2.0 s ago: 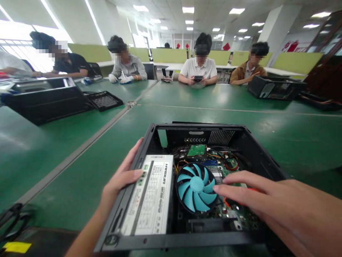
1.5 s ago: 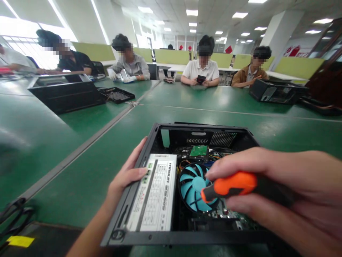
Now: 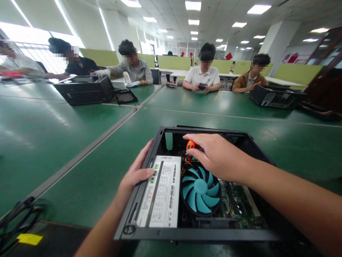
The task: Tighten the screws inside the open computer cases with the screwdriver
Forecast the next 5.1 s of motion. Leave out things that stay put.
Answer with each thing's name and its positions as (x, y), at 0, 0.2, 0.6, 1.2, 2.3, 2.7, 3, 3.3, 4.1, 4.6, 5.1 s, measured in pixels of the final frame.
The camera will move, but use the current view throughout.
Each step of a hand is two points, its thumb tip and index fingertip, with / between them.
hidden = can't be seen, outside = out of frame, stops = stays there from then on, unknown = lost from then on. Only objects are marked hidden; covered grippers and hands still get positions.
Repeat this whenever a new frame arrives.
orange and black screwdriver: (190, 149) (188, 155) (190, 153) outside (237, 199) (166, 158) (196, 189) (259, 217) (256, 228) (239, 230) (214, 188)
black computer case with teal fan: (203, 183) (203, 182) (206, 183) (238, 206) hidden (63, 210) (66, 179) (67, 144) hidden hidden hidden
left hand: (155, 168)/(153, 141) (155, 168)/(153, 141) (154, 167)/(153, 141) (157, 162)/(152, 138) (185, 167)/(189, 159) (162, 141)/(155, 143) (143, 138)/(138, 128) (106, 129)/(91, 115) (229, 230)/(239, 205) (237, 242)/(242, 221) (215, 193)/(215, 191)
right hand: (189, 150)/(183, 139) (187, 157)/(180, 147) (186, 159)/(187, 156) outside (218, 207)/(220, 163) (142, 179)/(158, 139) (177, 206)/(185, 157) (240, 206)/(224, 174) (247, 200)/(243, 208) (229, 194)/(225, 211) (220, 210)/(219, 213)

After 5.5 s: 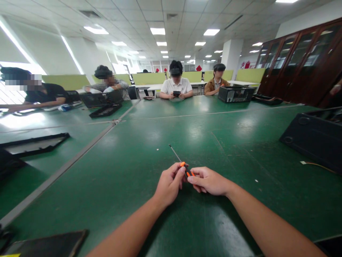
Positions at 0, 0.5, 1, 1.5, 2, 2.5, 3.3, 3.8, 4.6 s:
orange and black screwdriver: (184, 166) (184, 166) (199, 161) (198, 162) (197, 162) (197, 163) stops
left hand: (185, 169)/(188, 168) (185, 169)/(188, 169) (189, 174)/(188, 176) (192, 178)/(190, 182) (193, 180)/(192, 185) (194, 182)/(193, 185) (195, 183)/(194, 187) stops
right hand: (187, 179)/(192, 184) (187, 178)/(190, 183) (198, 168)/(195, 167) (197, 169)/(194, 167) (197, 170)/(194, 168) (196, 171)/(193, 169) (195, 171)/(193, 169) (195, 171)/(193, 169) (193, 166)/(193, 172)

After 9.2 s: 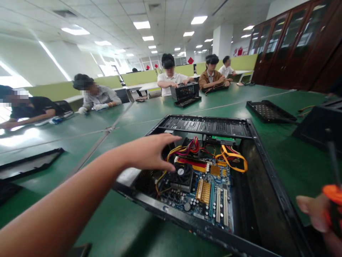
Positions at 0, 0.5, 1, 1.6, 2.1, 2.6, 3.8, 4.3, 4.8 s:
orange and black screwdriver: hidden hidden (205, 134) (194, 147) (194, 151) (199, 160) (176, 157) (165, 171) (164, 173)
black computer case with blue motherboard: (206, 178) (197, 170) (197, 170) (191, 171) (191, 171) (191, 171) (189, 169) (185, 170) (186, 169)
left hand: (172, 171)/(177, 144) (129, 174)/(135, 148) (188, 188)/(184, 168) unknown

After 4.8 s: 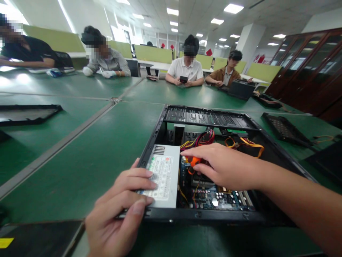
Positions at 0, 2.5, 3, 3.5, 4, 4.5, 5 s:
orange and black screwdriver: (193, 165) hidden hidden (170, 151) (222, 184) (207, 178) (206, 177)
black computer case with blue motherboard: (208, 166) (164, 140) (124, 134) (72, 132) (58, 123) (3, 144) (3, 144)
left hand: (141, 204)/(152, 207) (168, 144)/(156, 142) (163, 134)/(164, 135) (154, 137)/(134, 135) (116, 130)/(105, 112) (191, 172)/(196, 156) (197, 177)/(200, 168)

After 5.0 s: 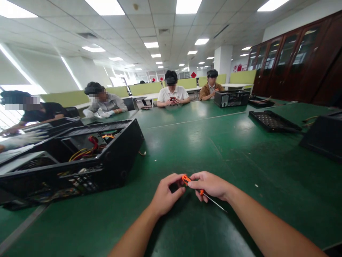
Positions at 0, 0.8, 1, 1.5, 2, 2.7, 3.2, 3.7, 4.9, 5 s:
orange and black screwdriver: (196, 187) (183, 180) (183, 181) (186, 183) (178, 174) (177, 173) (177, 177) (178, 175) (178, 179) (178, 178)
left hand: (187, 189)/(189, 179) (176, 173)/(177, 171) (176, 173)/(177, 172) (182, 177)/(182, 174) (168, 170)/(169, 169) (170, 172)/(170, 170) (173, 174)/(173, 170) (179, 179)/(174, 172) (178, 178)/(175, 173) (177, 177)/(174, 173)
right hand: (188, 185)/(187, 187) (188, 184)/(190, 189) (188, 185)/(189, 190) (188, 187)/(191, 192) (191, 178)/(191, 185) (194, 168)/(198, 181) (194, 176)/(195, 174) (198, 161)/(200, 175) (195, 171)/(197, 175) (196, 168)/(201, 179)

